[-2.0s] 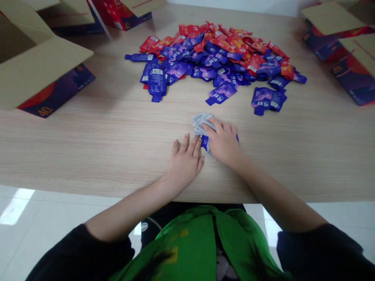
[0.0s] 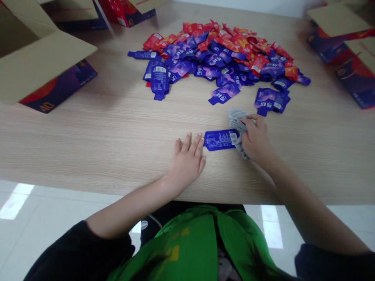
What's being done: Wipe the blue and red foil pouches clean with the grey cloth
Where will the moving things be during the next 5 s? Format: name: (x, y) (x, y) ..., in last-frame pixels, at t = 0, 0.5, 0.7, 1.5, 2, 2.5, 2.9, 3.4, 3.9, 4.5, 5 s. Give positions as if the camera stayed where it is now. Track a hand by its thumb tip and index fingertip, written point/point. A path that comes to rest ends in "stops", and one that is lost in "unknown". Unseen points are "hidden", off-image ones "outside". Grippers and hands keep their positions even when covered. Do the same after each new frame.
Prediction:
grey cloth: (238, 126) (220, 125) (240, 129) (245, 135) (254, 138) (248, 145) (199, 129) (245, 136) (224, 126) (205, 129) (236, 122)
blue foil pouch: (217, 141) (219, 141) (222, 140) (222, 140) (229, 134) (223, 145) (228, 144) (221, 145) (218, 144) (223, 145) (222, 146)
right hand: (246, 134)/(238, 121) (226, 139)/(219, 126) (247, 136)/(239, 124) (251, 140)/(243, 127) (259, 140)/(253, 126) (254, 144)/(242, 132) (199, 141)/(196, 129) (250, 141)/(243, 126) (228, 142)/(223, 125) (210, 141)/(203, 128) (241, 135)/(232, 117)

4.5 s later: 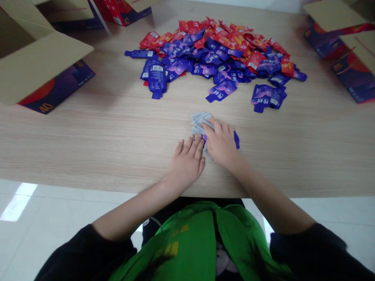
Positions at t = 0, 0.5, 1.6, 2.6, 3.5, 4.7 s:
grey cloth: (202, 126) (232, 118) (214, 124) (237, 127) (239, 129) (218, 118)
right hand: (207, 137)/(200, 125) (237, 131)/(228, 113) (220, 133)/(213, 121) (242, 138)/(237, 123) (243, 139)/(239, 124) (227, 127)/(215, 113)

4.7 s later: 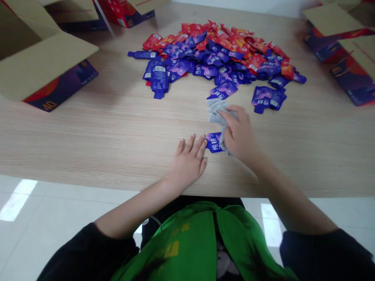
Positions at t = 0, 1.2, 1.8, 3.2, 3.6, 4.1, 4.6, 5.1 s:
grey cloth: (219, 119) (222, 121) (209, 130) (226, 75) (245, 73) (242, 91) (241, 123) (240, 143)
blue foil pouch: (219, 142) (220, 141) (211, 145) hidden hidden hidden hidden hidden
red foil pouch: hidden hidden hidden hidden hidden hidden (229, 112) (221, 129)
red foil pouch: hidden hidden hidden hidden hidden (230, 62) (218, 88) (215, 94)
left hand: (205, 159)/(206, 142) (205, 158)/(207, 142) (204, 158)/(205, 143) (211, 77)/(209, 77) (237, 64)/(237, 56) (232, 86)/(235, 77) (211, 113)/(213, 102) (214, 127)/(224, 122)
right hand: (228, 127)/(216, 113) (230, 133)/(223, 122) (218, 141)/(208, 131) (232, 72)/(230, 60) (248, 68)/(246, 62) (244, 91)/(239, 83) (243, 120)/(230, 108) (247, 143)/(226, 137)

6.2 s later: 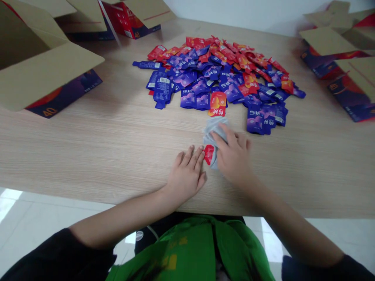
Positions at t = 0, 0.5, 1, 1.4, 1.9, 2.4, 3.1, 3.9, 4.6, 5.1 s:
grey cloth: (214, 134) (205, 139) (239, 146) (200, 139) (240, 144) (217, 140) (202, 141) (202, 135) (242, 141) (225, 140)
red foil pouch: (211, 155) (222, 157) (222, 156) (225, 157) (224, 156) (218, 158) (225, 156) (226, 155) (225, 155) (221, 156)
right hand: (222, 148)/(212, 135) (208, 153)/(202, 139) (246, 152)/(237, 136) (204, 150)/(197, 137) (247, 149)/(239, 133) (222, 154)/(214, 137) (214, 149)/(204, 136) (213, 148)/(202, 135) (247, 148)/(237, 133) (229, 154)/(223, 139)

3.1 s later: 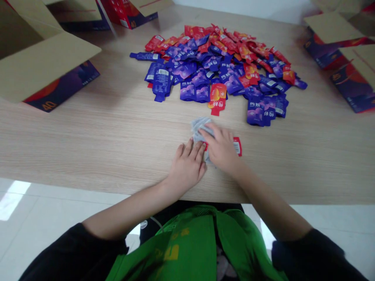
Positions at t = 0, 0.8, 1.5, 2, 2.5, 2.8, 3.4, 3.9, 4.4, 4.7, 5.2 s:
grey cloth: (202, 133) (202, 126) (241, 131) (225, 131) (217, 126) (224, 131) (207, 131) (242, 138) (208, 133) (238, 136) (210, 133)
red foil pouch: (224, 147) (225, 146) (224, 146) (221, 147) (215, 146) (220, 147) (223, 148) stops
right hand: (213, 140)/(203, 127) (213, 139)/(202, 126) (247, 138)/(237, 124) (229, 145)/(223, 130) (224, 138)/(213, 124) (228, 144)/(221, 131) (216, 142)/(207, 130) (249, 147)/(241, 133) (212, 145)/(205, 132) (243, 147)/(237, 133) (214, 145)/(205, 134)

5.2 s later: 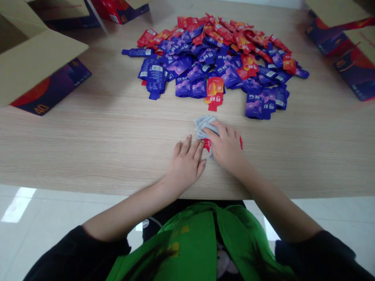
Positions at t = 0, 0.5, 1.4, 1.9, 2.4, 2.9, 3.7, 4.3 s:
grey cloth: (206, 130) (233, 127) (242, 144) (266, 147) (240, 144) (211, 129) (195, 133) (229, 129)
red foil pouch: (221, 144) (221, 142) (221, 141) (223, 134) (218, 145) (210, 148) (227, 149) (219, 149)
left hand: (204, 161)/(203, 143) (203, 161)/(204, 142) (214, 148)/(202, 136) (210, 138)/(209, 138) (195, 151)/(201, 143) (201, 162)/(201, 144) (208, 170)/(202, 151) (208, 170)/(206, 148)
right hand: (211, 142)/(202, 131) (238, 136)/(225, 120) (249, 150)/(240, 136) (269, 148)/(269, 131) (246, 147)/(237, 132) (218, 139)/(207, 126) (202, 144)/(192, 134) (235, 138)/(222, 122)

